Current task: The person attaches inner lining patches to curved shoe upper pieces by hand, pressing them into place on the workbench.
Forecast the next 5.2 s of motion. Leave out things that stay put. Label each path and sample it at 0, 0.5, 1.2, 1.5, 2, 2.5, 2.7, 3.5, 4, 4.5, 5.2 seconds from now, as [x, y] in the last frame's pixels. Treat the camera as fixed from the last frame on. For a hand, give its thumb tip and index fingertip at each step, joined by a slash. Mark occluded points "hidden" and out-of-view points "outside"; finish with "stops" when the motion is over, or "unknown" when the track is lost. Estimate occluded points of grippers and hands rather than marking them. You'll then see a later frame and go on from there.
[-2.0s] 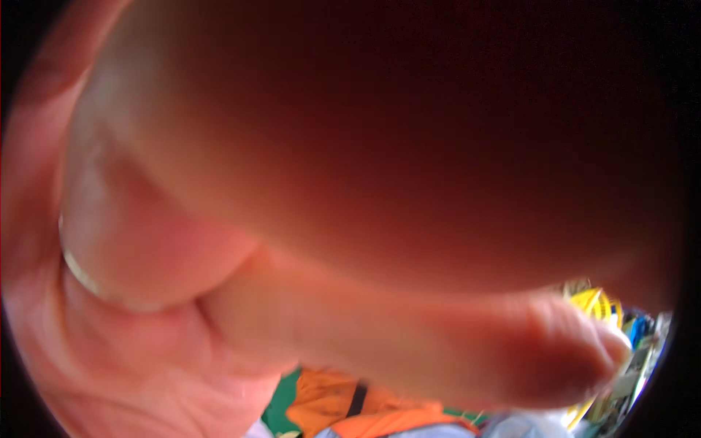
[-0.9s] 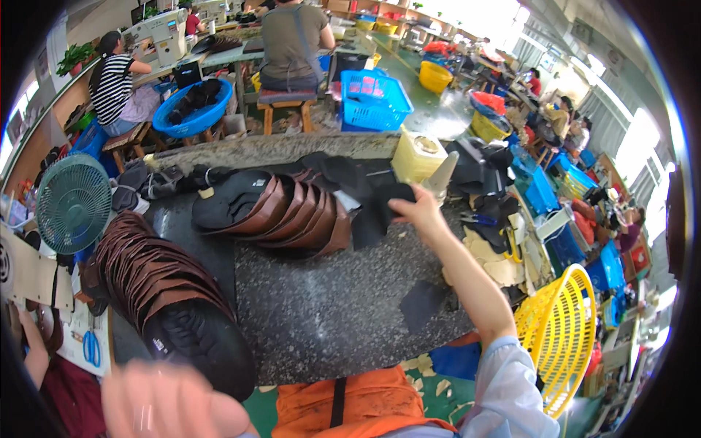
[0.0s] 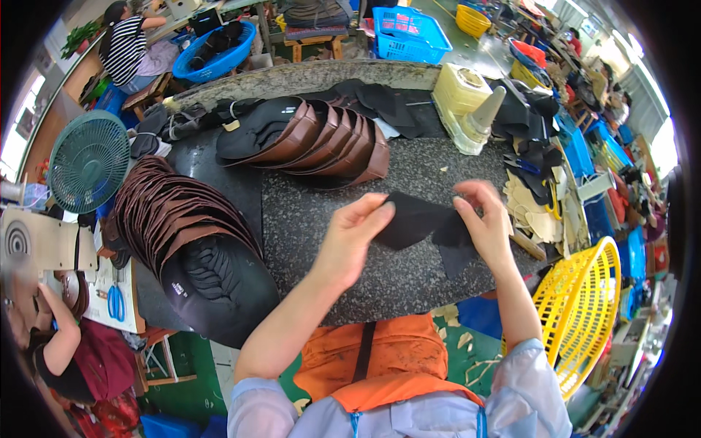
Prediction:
brown leather shoe upper: [268, 132] [269, 133] [285, 163] [296, 163] [313, 186] [352, 213] [375, 230] [385, 223] [388, 215] [397, 212] [206, 330]
black lining patch: [411, 221] [409, 230] [360, 159] [333, 90] [372, 79] [445, 313] [382, 283] [394, 273] [408, 268] [403, 270] hidden
left hand: [387, 209]/[396, 205] [334, 114]/[321, 103] [300, 152]/[291, 149] [333, 181]/[317, 179] [346, 248]/[330, 214] [358, 305]/[370, 291] [366, 315]/[369, 302] [378, 304]/[387, 288] [390, 296]/[392, 283] [384, 293]/[387, 282] [218, 290]/[195, 291]
right hand: [466, 193]/[444, 196] [427, 224]/[427, 214] [387, 158]/[372, 150] [367, 102]/[362, 95] [405, 100]/[386, 95] [464, 306]/[452, 297] [402, 279]/[396, 267] [409, 269]/[412, 259] [435, 273]/[440, 264] [429, 287]/[431, 280] [470, 230]/[478, 212]

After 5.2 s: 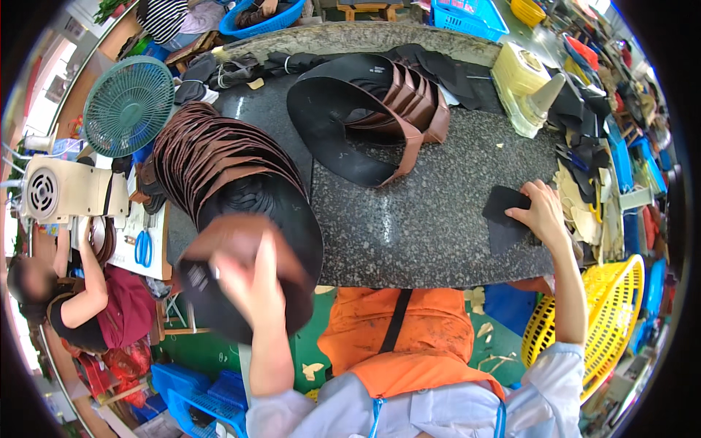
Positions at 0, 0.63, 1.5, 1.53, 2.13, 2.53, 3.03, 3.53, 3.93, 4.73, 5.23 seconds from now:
brown leather shoe upper: [243, 274] [279, 229] [271, 227] [271, 227] [271, 227] [271, 227] [271, 227] [271, 227] [271, 227] hidden hidden
brown leather shoe upper: [353, 129] [353, 129] [398, 175] [395, 176] [428, 157] [437, 194] [438, 187] [455, 184] [460, 183] [275, 209] [301, 230]
brown leather shoe upper: [378, 82] [378, 82] [378, 82] [378, 82] [378, 82] [378, 82] [378, 82] [378, 82] [378, 82] [378, 82] [353, 84]
black lining patch: [507, 206] [514, 200] [446, 141] [446, 140] [460, 296] [440, 242] [438, 243] [456, 240] [455, 240] hidden hidden
black lining patch: [504, 237] [504, 237] [504, 237] [504, 237] [504, 237] [504, 237] [504, 237] [504, 237] [502, 231] [500, 223] [490, 217]
left hand: [267, 229]/[241, 229] [327, 180]/[313, 190] [438, 203]/[427, 161] [437, 205]/[426, 161] [426, 254]/[438, 239] [417, 274]/[416, 270] [421, 270]/[431, 256] [444, 262]/[450, 253] [435, 259]/[440, 252] [304, 142]/[284, 168] [377, 70]/[378, 75]
right hand: [519, 215]/[529, 197] [526, 198]/[523, 191] [472, 134]/[465, 128] [471, 134]/[464, 128] [488, 278]/[475, 270] [455, 225]/[453, 213] [453, 234]/[457, 224] [472, 242]/[474, 226] [487, 260]/[487, 247] [482, 230]/[496, 210] [510, 218]/[513, 209]

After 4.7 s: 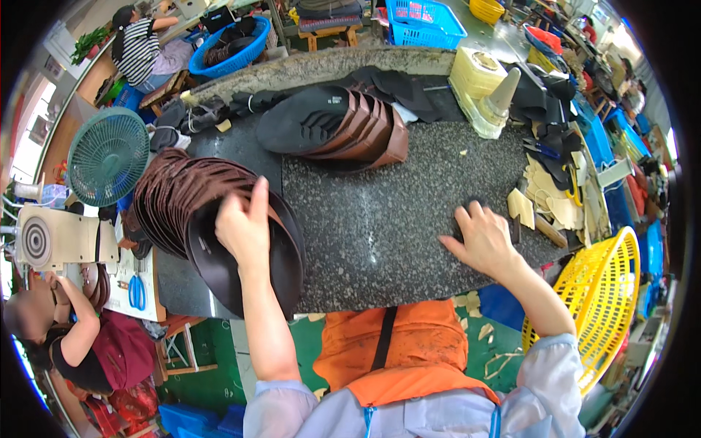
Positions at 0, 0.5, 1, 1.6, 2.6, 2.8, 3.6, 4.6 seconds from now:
brown leather shoe upper: [245, 250] [272, 266] stops
brown leather shoe upper: [312, 123] [300, 119] [401, 151] [415, 173] [428, 216] [426, 215] [444, 202] [446, 207]
black lining patch: [469, 228] [456, 225] [467, 107] [468, 121] [439, 251] [438, 259] [450, 249] [455, 246]
left hand: [261, 183]/[247, 210] [324, 99]/[327, 103] [419, 186]/[418, 173] [446, 195]/[435, 157] [413, 292]/[422, 274] [413, 297]/[414, 294] [429, 282]/[439, 267] [433, 276]/[441, 266]
right hand: [451, 238]/[463, 215] [477, 222]/[479, 212] [467, 117]/[470, 112] [472, 127]/[482, 122] [449, 247]/[445, 238] [448, 247]/[445, 236] [464, 252]/[462, 228] [471, 271]/[470, 266]

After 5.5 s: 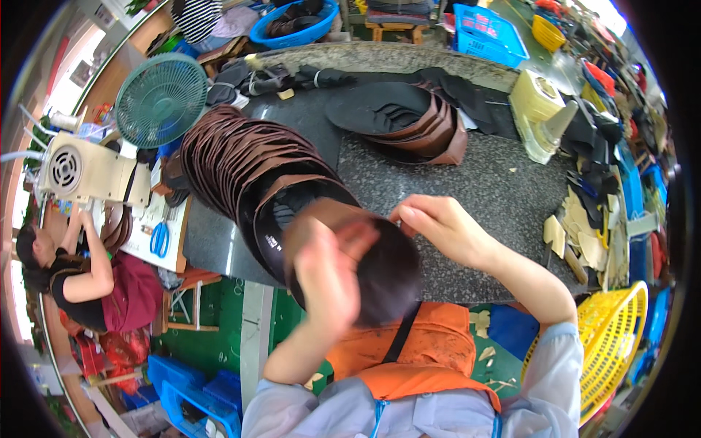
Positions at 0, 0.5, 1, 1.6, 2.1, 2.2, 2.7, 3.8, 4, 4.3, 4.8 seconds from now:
brown leather shoe upper: [353, 263] [316, 209] [319, 217] stops
bunch of black lining patches: [491, 114] [499, 110] [520, 125] [550, 224] [548, 232] [549, 231] [558, 231] [585, 229] stops
black lining patch: hidden hidden hidden hidden hidden hidden hidden [618, 239] [602, 226] [569, 230] [530, 252]
black lining patch: hidden hidden hidden hidden hidden hidden hidden hidden [616, 223] [597, 247] [588, 233]
wooden-handled hammer: [573, 261] [573, 261] [573, 261] [573, 261] [566, 243] [568, 224] [572, 179] [583, 195] stops
pale yellow rubber block: [554, 234] [554, 234] [554, 234] [550, 233] [548, 232] [548, 213] [561, 163] hidden hidden hidden hidden
left hand: [328, 229]/[342, 216] [306, 153]/[311, 182] [429, 161]/[418, 121] [526, 250]/[528, 232] [516, 241]/[517, 224] [517, 240]/[517, 222] [520, 237]/[521, 227] [561, 212]/[558, 189] [582, 259]/[597, 233] [552, 218]/[554, 215] [526, 234]/[524, 225]
right hand: [407, 212]/[400, 221] [462, 102]/[482, 98] [523, 152]/[537, 125] [529, 262]/[554, 219] [564, 252]/[570, 240] [567, 231]/[573, 225] [574, 178]/[571, 169] [634, 255]/[641, 238] [611, 245]/[608, 232] [605, 257]/[604, 243] [550, 240]/[545, 219]

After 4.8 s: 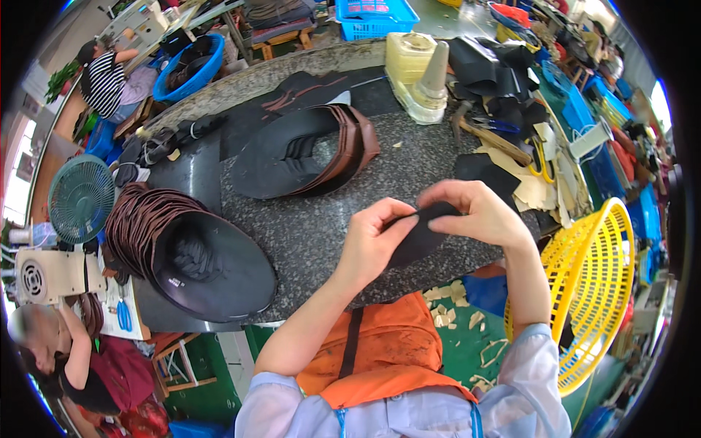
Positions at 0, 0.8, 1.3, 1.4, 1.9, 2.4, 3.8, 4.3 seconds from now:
brown leather shoe upper: [291, 154] [274, 182] [320, 223] [320, 227] [326, 229] [331, 217] [327, 238] [343, 227]
black lining patch: [422, 232] [409, 253] [368, 157] [369, 149] [369, 142] [434, 140] [369, 141] [413, 138]
left hand: [408, 214]/[405, 205] [287, 221]/[280, 211] [359, 251]/[353, 235] [353, 248]/[347, 231] [354, 234]/[359, 211] [355, 265]/[352, 240] [358, 279]/[331, 218] [370, 289]/[346, 246]
right hand: [442, 211]/[432, 187] [417, 233]/[419, 220] [379, 176]/[371, 171] [380, 170]/[375, 162] [381, 166]/[380, 156] [432, 158]/[408, 159] [386, 177]/[392, 163] [421, 167]/[415, 143]

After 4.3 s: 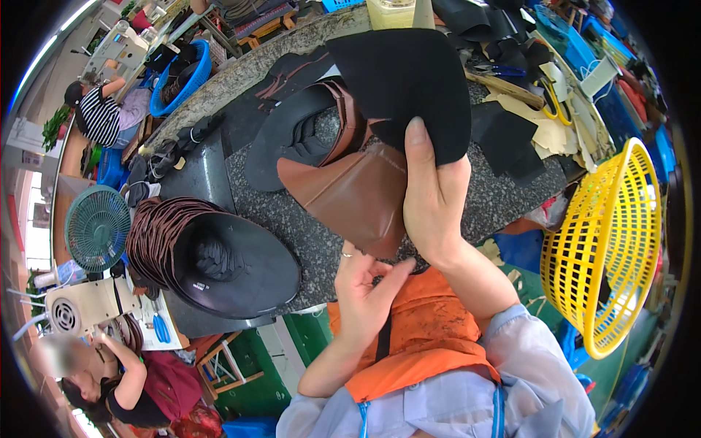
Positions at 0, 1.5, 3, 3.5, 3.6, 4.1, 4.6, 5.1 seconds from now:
brown leather shoe upper: [350, 199] [414, 158] [416, 158] [369, 208] [369, 211] [245, 265] [241, 258] [239, 256]
black lining patch: [407, 90] [421, 224] [427, 216] hidden hidden hidden hidden hidden
black lining patch: [504, 135] [504, 135] [504, 135] [504, 135] [504, 135] [487, 123] [493, 124] [498, 136]
left hand: [394, 261]/[362, 219] [407, 252]/[414, 234] [416, 241]/[421, 224] [398, 263]/[382, 215] [371, 259]/[363, 211] [181, 266]/[195, 252] [185, 225]/[213, 228] [329, 113]/[337, 115]
right hand: [423, 119]/[412, 96] [439, 212]/[439, 201] [462, 227]/[460, 216] [407, 223]/[391, 202] [397, 224]/[383, 206] [484, 135]/[495, 119] [506, 145]/[507, 136] [511, 122]/[508, 125]

